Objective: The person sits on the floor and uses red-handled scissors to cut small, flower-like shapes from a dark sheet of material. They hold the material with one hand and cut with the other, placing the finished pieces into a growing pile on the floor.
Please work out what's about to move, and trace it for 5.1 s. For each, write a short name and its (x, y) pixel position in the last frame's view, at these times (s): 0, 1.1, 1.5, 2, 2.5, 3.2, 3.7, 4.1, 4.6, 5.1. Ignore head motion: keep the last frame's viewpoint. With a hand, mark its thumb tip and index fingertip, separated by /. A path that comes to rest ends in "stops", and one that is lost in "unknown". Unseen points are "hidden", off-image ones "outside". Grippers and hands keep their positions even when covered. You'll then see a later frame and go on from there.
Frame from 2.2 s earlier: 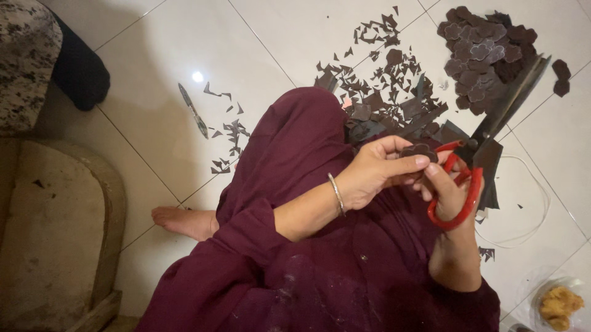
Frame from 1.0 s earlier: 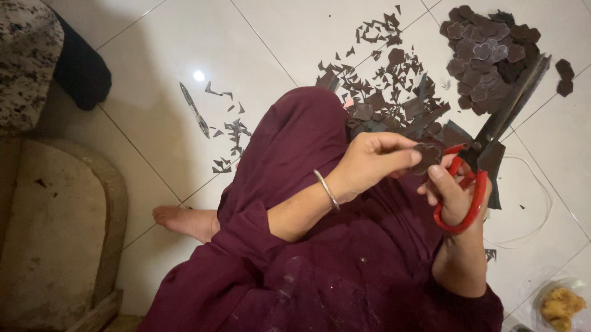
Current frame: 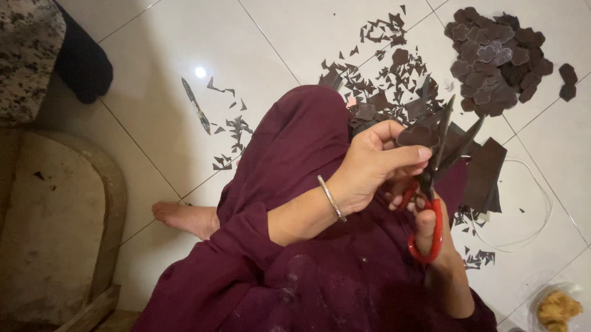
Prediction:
red-handled scissors: (428, 177) (425, 184) (423, 183) (430, 179) (427, 182) (426, 184) (426, 188) (429, 193) (427, 193) (426, 187)
dark brown flower cutout: (417, 140) (417, 146) (414, 146) (417, 147) (418, 150) (413, 151) (412, 152) stops
left hand: (421, 151)/(410, 144) (423, 154)/(411, 150) (420, 154)/(406, 150) (417, 150)/(415, 153) (420, 154)/(411, 156) (421, 161)/(412, 158) (419, 162)/(411, 160) (419, 163)/(410, 162) (420, 163)/(411, 162) (415, 163)/(405, 161)
right hand: (429, 221)/(399, 183) (438, 225)/(391, 201) (436, 227)/(391, 204) (443, 222)/(394, 186) (443, 228)/(392, 194) (442, 229)/(394, 196) (452, 233)/(395, 206) (454, 236)/(404, 217) (450, 230)/(407, 221) (441, 231)/(397, 200)

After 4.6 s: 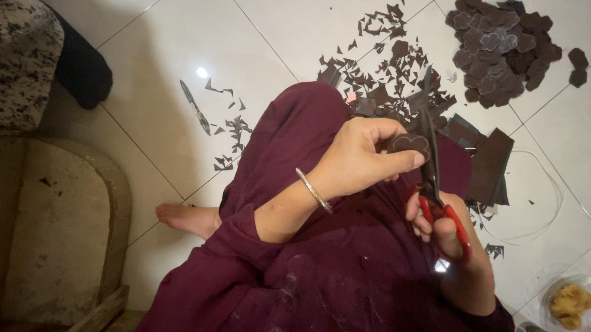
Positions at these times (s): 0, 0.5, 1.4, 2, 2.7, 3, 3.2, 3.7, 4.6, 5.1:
dark brown flower cutout: (410, 148) (409, 148) (408, 148) (409, 149) (411, 157) (411, 154) (415, 159) (414, 164) stops
left hand: (421, 157)/(412, 156) (416, 157)/(406, 156) (415, 156)/(406, 156) (416, 155)/(410, 151) (410, 160)/(407, 158) (416, 156)/(409, 151) (421, 162)/(411, 160) (421, 162)/(404, 169) (423, 161)/(411, 161) (424, 163)/(411, 164)
right hand: (454, 225)/(412, 216) (445, 227)/(401, 195) (443, 226)/(400, 206) (440, 216)/(398, 205) (440, 223)/(401, 194) (450, 225)/(403, 187) (451, 228)/(411, 196) (456, 236)/(410, 203) (463, 236)/(399, 206) (472, 244)/(404, 211)

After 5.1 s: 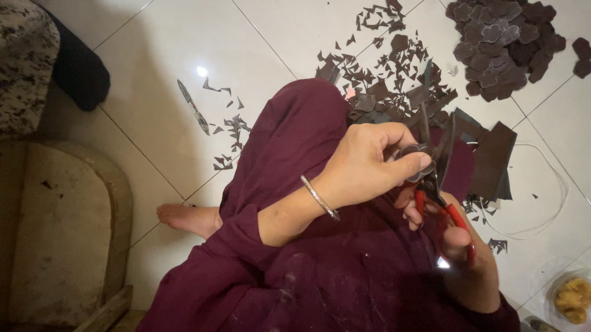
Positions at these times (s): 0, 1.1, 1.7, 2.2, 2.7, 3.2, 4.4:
red-handled scissors: (431, 185) (434, 189) (433, 187) (439, 190) (437, 186) (471, 144) (514, 72)
dark brown flower cutout: (416, 161) (417, 165) (415, 163) (411, 163) (405, 161) (413, 143) hidden
left hand: (424, 159)/(411, 160) (426, 163)/(413, 168) (424, 162)/(412, 165) (418, 168)/(407, 166) (417, 162)/(402, 164) (409, 130)/(414, 135) (373, 132)/(378, 122)
right hand: (474, 240)/(406, 207) (478, 239)/(407, 212) (477, 234)/(406, 211) (491, 236)/(415, 208) (480, 233)/(422, 214) (447, 165)/(427, 158) (478, 78)/(476, 79)

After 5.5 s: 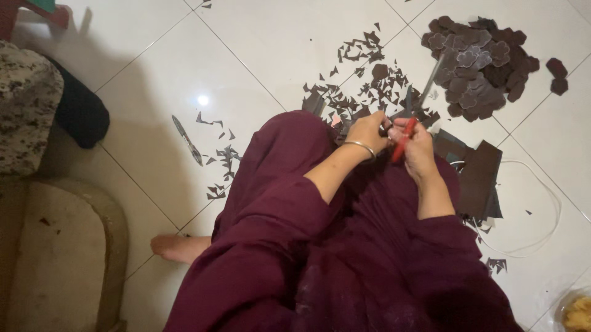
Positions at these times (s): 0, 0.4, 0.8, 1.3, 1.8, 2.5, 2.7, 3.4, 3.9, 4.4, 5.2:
red-handled scissors: (416, 113) (413, 115) (432, 112) (421, 112) (419, 116) (398, 120) (389, 123) stops
small dark brown sheet piece: (385, 128) (381, 133) (386, 124) (383, 122) (389, 121) (374, 100) (374, 98) (378, 98) (375, 96) (372, 96) (369, 94)
left hand: (391, 139)/(384, 124) (381, 146)/(378, 129) (376, 134)/(374, 126) (378, 128)/(388, 114) (388, 125)/(384, 120) (379, 103)/(377, 107) (379, 101)/(377, 106) (385, 100)/(378, 111) (380, 98)/(377, 105) (377, 98)/(373, 104) (371, 99)/(370, 100)
right hand: (392, 131)/(397, 121) (395, 133)/(400, 121) (403, 126)/(410, 120) (396, 129)/(402, 120) (394, 131)/(401, 121) (398, 128)/(376, 134) (391, 130)/(372, 142) (398, 136)/(379, 141) (402, 136)/(372, 140) (396, 132)/(369, 140) (396, 131)/(372, 135)

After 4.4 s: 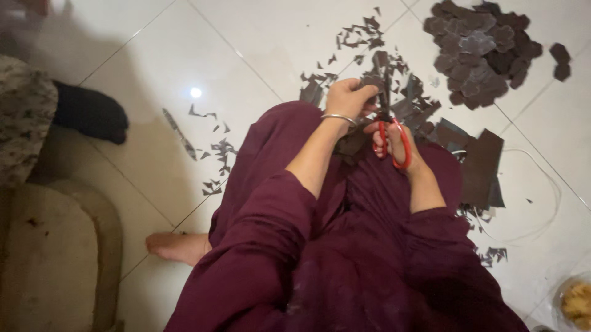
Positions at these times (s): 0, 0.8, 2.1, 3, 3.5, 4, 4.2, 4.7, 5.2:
left hand: (376, 87)/(372, 93) (370, 88)/(369, 90) (370, 90)/(368, 87) (368, 85)/(366, 87) (375, 85)/(373, 86) (376, 82)/(371, 84) (377, 82)/(371, 81) (380, 84)/(372, 83) (381, 85)/(378, 85)
right hand: (396, 122)/(368, 131) (396, 121)/(371, 125) (377, 128)/(365, 125) (377, 129)/(360, 126) (388, 128)/(363, 123) (385, 132)/(363, 124) (386, 133)/(362, 125) (393, 132)/(363, 132) (399, 129)/(367, 130)

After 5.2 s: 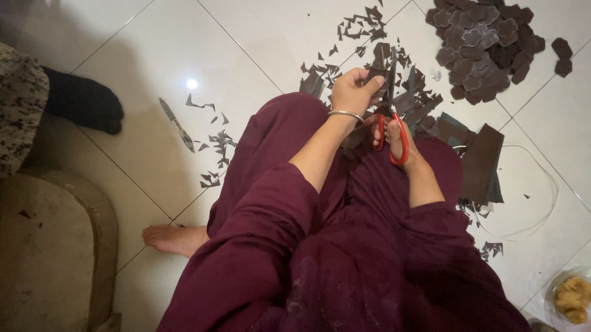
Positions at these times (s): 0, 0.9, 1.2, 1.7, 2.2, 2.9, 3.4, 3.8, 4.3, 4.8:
small dark brown sheet piece: (378, 77) (378, 81) (377, 80) (375, 81) (373, 80) (370, 81) (370, 81) (369, 79) stops
left hand: (382, 78)/(378, 78) (381, 83)/(375, 85) (381, 82)/(378, 83) (380, 83)/(376, 84) (378, 82)/(376, 82) (376, 82)/(373, 83) (375, 81)/(374, 83) (374, 80)/(374, 82) stops
right hand: (399, 123)/(366, 124) (404, 124)/(369, 124) (406, 121)/(364, 120) (405, 119)/(363, 125) (383, 116)/(371, 126) (396, 114)/(370, 118) (395, 117)/(368, 123) (394, 117)/(368, 124) (393, 118)/(370, 128) (385, 112)/(370, 124)

